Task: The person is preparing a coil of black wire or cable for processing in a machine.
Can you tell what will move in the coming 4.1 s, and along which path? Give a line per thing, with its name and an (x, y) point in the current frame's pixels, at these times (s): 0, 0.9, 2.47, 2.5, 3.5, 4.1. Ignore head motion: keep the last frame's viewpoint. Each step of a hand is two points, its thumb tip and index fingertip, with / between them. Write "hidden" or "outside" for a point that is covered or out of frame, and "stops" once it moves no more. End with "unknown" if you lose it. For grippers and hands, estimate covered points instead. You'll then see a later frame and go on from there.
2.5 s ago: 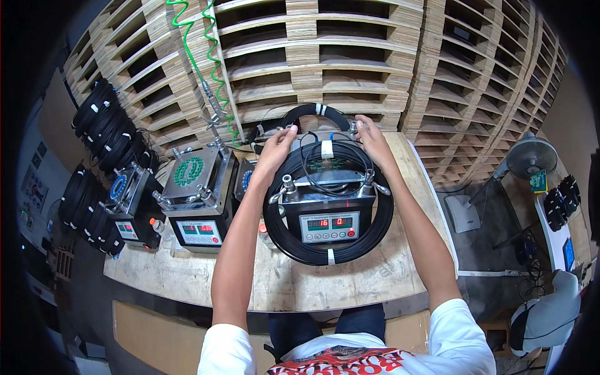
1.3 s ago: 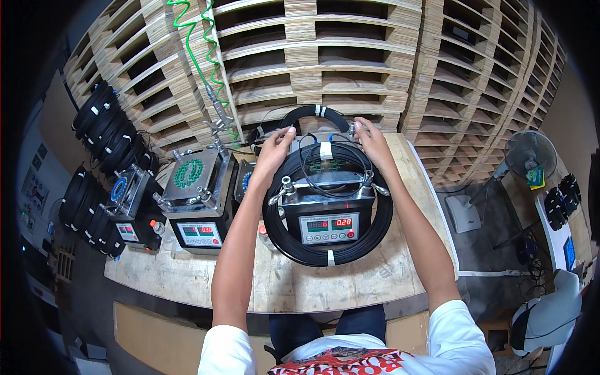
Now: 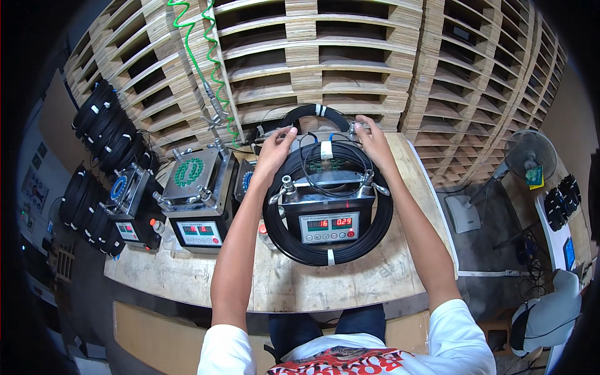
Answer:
left hand: (295, 129)/(290, 131) (295, 129)/(289, 129) (292, 132)/(290, 133) (292, 132)/(290, 133) (287, 136)/(286, 133) (287, 139)/(285, 134)
right hand: (354, 125)/(355, 119) (353, 127)/(354, 121) (361, 126)/(358, 121) (363, 126)/(359, 122) (356, 119)/(354, 112) (347, 128)/(334, 120)

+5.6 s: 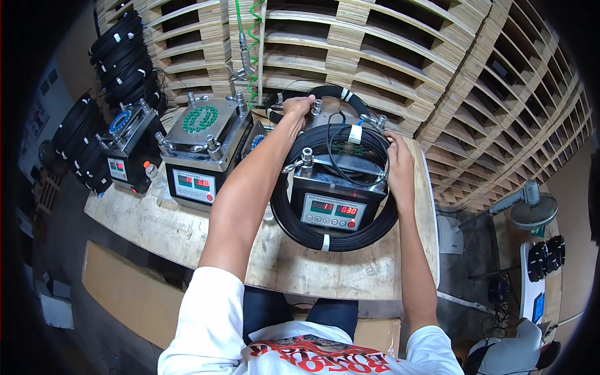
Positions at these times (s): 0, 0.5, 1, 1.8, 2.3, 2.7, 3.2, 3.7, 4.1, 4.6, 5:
left hand: (312, 94)/(317, 100) (314, 87)/(318, 91) (298, 171)/(296, 164) (302, 166)/(295, 165) (318, 173)/(305, 153) (324, 170)/(308, 131) (325, 170)/(306, 131) (323, 171)/(303, 132) (323, 171)/(303, 133) (324, 165)/(306, 131) (345, 112)/(343, 102)
right hand: (393, 145)/(387, 135) (393, 145)/(388, 135) (395, 143)/(389, 132) (393, 145)/(388, 136) (409, 165)/(410, 164) (395, 186)/(405, 181) (365, 196)/(369, 193) (368, 114)/(367, 109) (360, 127)/(358, 124) (360, 122)/(367, 116) (378, 126)/(385, 129)

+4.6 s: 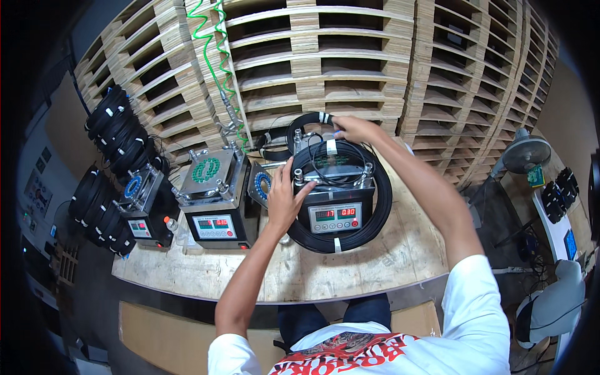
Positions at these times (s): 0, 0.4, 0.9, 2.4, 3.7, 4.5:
black cable coil with blue connectors: (336, 196) (333, 196) (330, 196) (333, 197) (337, 222) (335, 290)
left hand: (313, 180)/(290, 158) (319, 132)/(315, 125) (316, 141)/(318, 140) (270, 189)/(272, 177) (276, 233)/(261, 198) (291, 289)/(282, 265)
right hand: (334, 136)/(339, 130) (349, 135)/(356, 135) (351, 134)/(357, 137) (395, 178)/(389, 162) (392, 216)/(399, 189) (375, 272)/(380, 252)

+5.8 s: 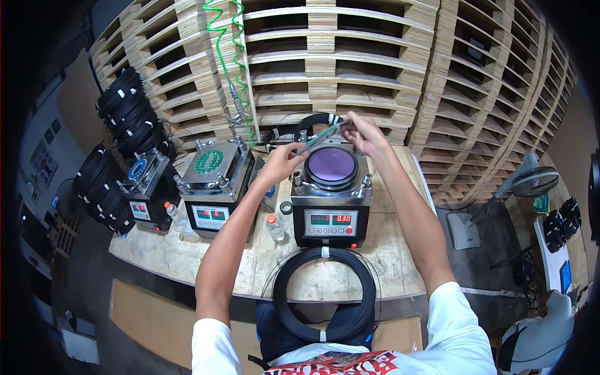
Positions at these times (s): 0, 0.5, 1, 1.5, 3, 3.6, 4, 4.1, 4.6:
square metal fixture plate with green slots: (320, 138) (308, 125) (303, 126) stops
metal spray gun with green coiled hose: (238, 110) (238, 110) (238, 110) (240, 109) (364, 148) (352, 148) (344, 142) (336, 141) (329, 108)
left hand: (307, 158)/(304, 149) (294, 148)/(290, 150) (258, 133)/(262, 120) (245, 93)/(243, 87) (291, 127)/(296, 115) (277, 149)/(277, 136) (274, 149)/(272, 137) (270, 150)/(263, 139) (290, 146)/(280, 136)
right hand: (342, 114)/(340, 121) (336, 120)/(336, 120) (361, 152)/(360, 141) (368, 154)/(362, 142) (353, 153)/(348, 139) (341, 156)/(338, 140) (332, 143)/(334, 130) (325, 146)/(327, 133) (321, 107)/(325, 94)

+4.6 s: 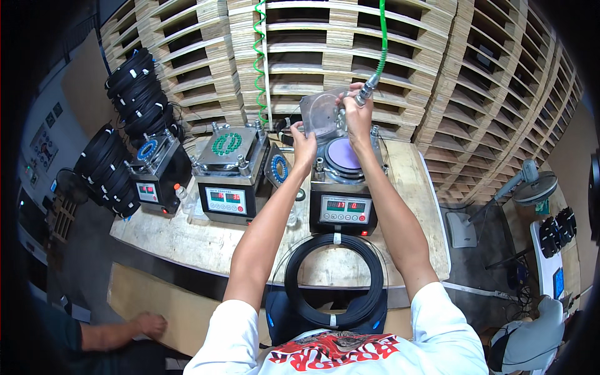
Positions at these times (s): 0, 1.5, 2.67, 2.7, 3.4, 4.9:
metal spray gun with green coiled hose: (354, 101) (400, 141) (363, 141) (363, 141) (397, 129) (266, 90)
purple polishing disc: (344, 155) (364, 150) (334, 130) (334, 130) (353, 155) (350, 154)
left hand: (311, 134)/(302, 124) (349, 174)/(375, 161) (327, 144)/(328, 119) (328, 144)/(329, 119) (351, 167)/(361, 158) (267, 73)/(271, 76)
right hand: (348, 99)/(352, 87) (391, 140)/(393, 128) (352, 141)/(358, 132) (351, 140)/(358, 132) (387, 119)/(393, 114) (375, 143)/(371, 136)

